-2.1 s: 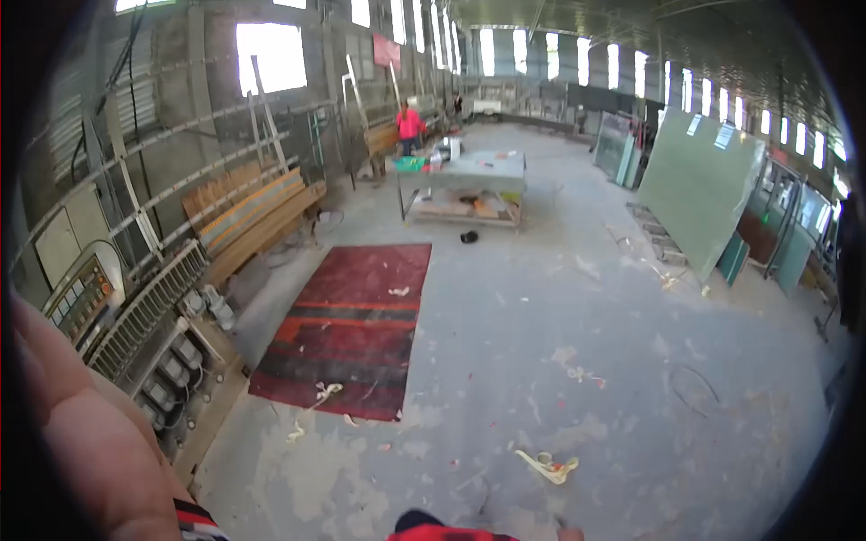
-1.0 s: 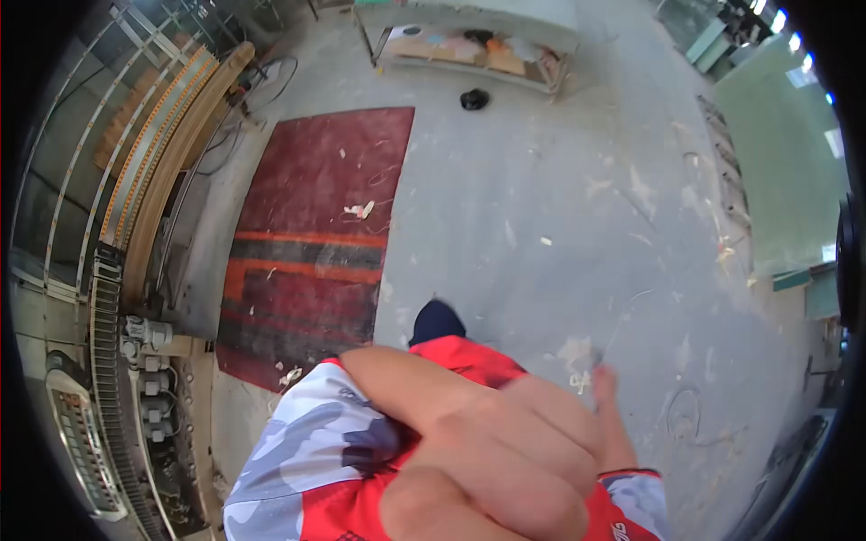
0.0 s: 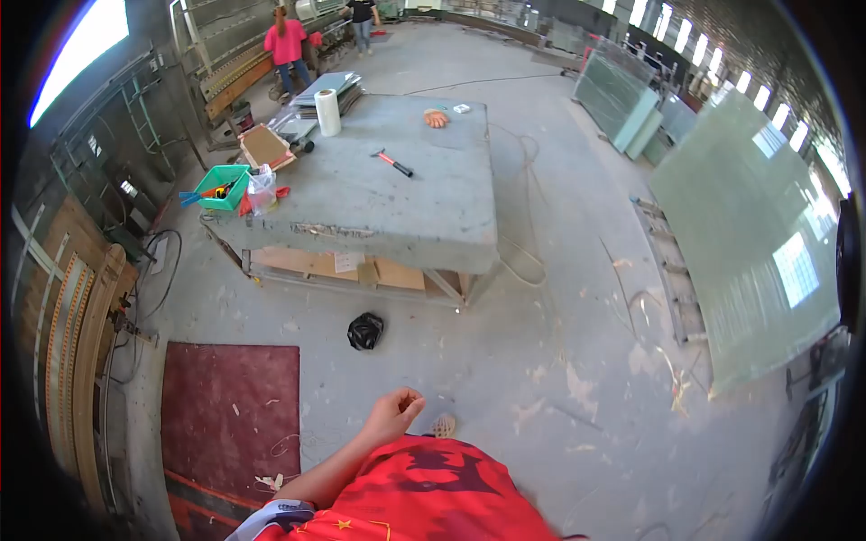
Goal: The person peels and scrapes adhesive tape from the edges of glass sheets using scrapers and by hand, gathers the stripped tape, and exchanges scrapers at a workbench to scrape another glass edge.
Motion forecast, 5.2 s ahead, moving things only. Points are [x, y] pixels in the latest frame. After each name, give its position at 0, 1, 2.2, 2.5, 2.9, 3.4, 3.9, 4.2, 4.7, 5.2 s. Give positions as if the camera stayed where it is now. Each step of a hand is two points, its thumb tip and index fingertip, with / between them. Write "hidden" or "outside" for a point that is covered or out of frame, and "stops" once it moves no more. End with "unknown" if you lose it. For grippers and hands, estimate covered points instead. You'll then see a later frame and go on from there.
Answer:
orange scraper with black grip: [532, 531] [574, 287] [437, 201] stops
orange scraper with black grip: [392, 162] [387, 175] [419, 231] [407, 195] [459, 154] [452, 134] [451, 141] [445, 151] [453, 154] [457, 184]
orange scraper with black grip: hidden hidden hidden hidden [461, 235] [461, 235] [486, 227] [525, 210] [511, 217] [487, 187]
left hand: [421, 402]/[419, 405] [407, 168]/[394, 175] [455, 222]/[447, 226] [444, 197]/[436, 200] [484, 152]/[478, 155] [476, 152]/[469, 157] [479, 153]/[471, 158] [474, 156]/[467, 159] [479, 155]/[474, 157] [481, 180]/[471, 177]
right hand: [516, 481]/[520, 481] [575, 291]/[579, 294] [530, 247]/[529, 244] [565, 277]/[568, 281] [520, 238]/[520, 243] [479, 235]/[481, 236] [493, 223]/[490, 227] [528, 199]/[519, 202] [516, 201]/[516, 205] [495, 172]/[495, 171]

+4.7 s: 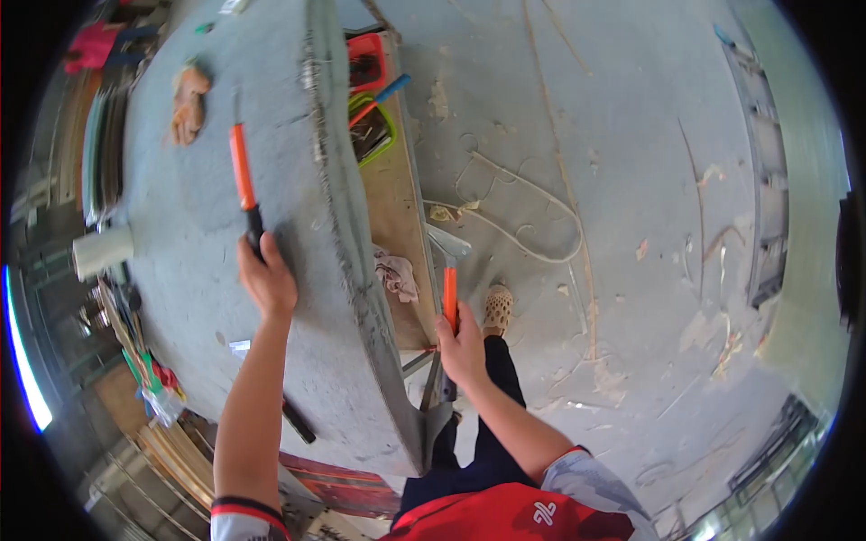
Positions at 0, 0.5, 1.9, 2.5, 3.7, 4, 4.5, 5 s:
orange scraper with black grip: [245, 183] [244, 451] outside outside [199, 476] [247, 478] [255, 497] [250, 463]
orange scraper with black grip: [449, 308] [334, 365] [313, 362] stops
orange scraper with black grip: hidden hidden hidden hidden [122, 314] [122, 314] [119, 308] [93, 366]
left hand: [266, 233]/[262, 239] [298, 476]/[279, 475] outside outside [175, 470]/[177, 467] [118, 402]/[119, 399] [118, 318]/[119, 317] [96, 377]/[98, 373]
right hand: [439, 319]/[447, 306] [311, 430]/[313, 391] outside outside [172, 471]/[181, 480] [215, 466]/[220, 474] [235, 484]/[237, 491] [224, 456]/[227, 459]

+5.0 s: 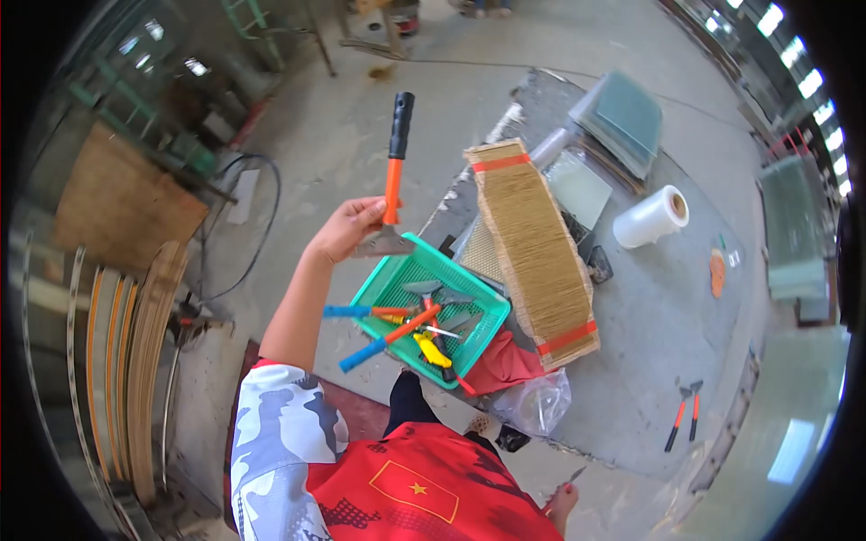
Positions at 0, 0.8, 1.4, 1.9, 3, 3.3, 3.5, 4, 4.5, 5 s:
orange scraper with black grip: [558, 495] outside hidden hidden hidden hidden hidden hidden hidden hidden
orange scraper with black grip: [394, 179] outside hidden hidden hidden hidden hidden hidden hidden hidden
left hand: [387, 203]/[402, 208] outside unknown
right hand: [562, 484]/[560, 488] outside unknown

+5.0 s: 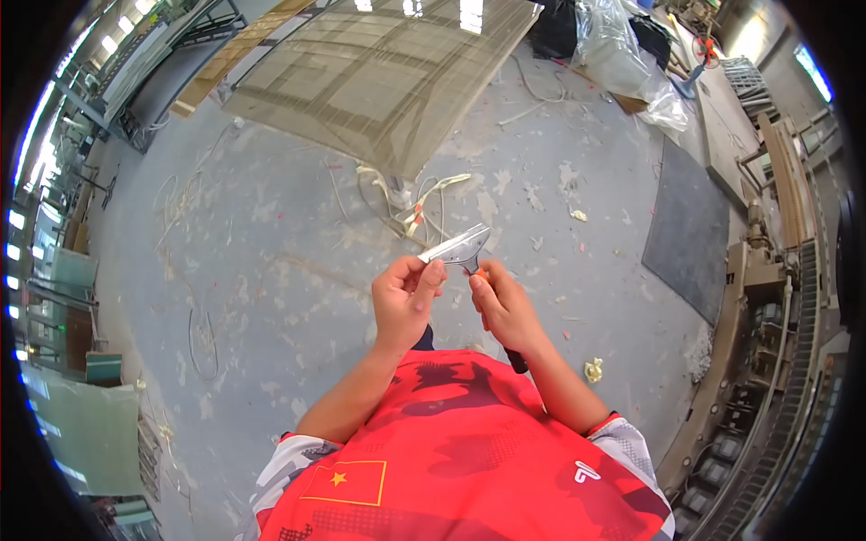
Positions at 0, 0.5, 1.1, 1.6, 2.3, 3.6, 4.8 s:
orange scraper with black grip: [489, 296] [438, 260] [364, 327] [431, 260] [413, 195] [411, 195] [422, 182]
left hand: [438, 264]/[436, 275] [371, 299]/[362, 288] [407, 447]/[412, 449] [299, 284]/[293, 281] unknown
right hand: [475, 278]/[471, 282] [418, 232]/[416, 246] [334, 307]/[338, 320] [427, 235]/[420, 247] [413, 185]/[412, 194] [413, 184]/[410, 194] [420, 173]/[418, 183]

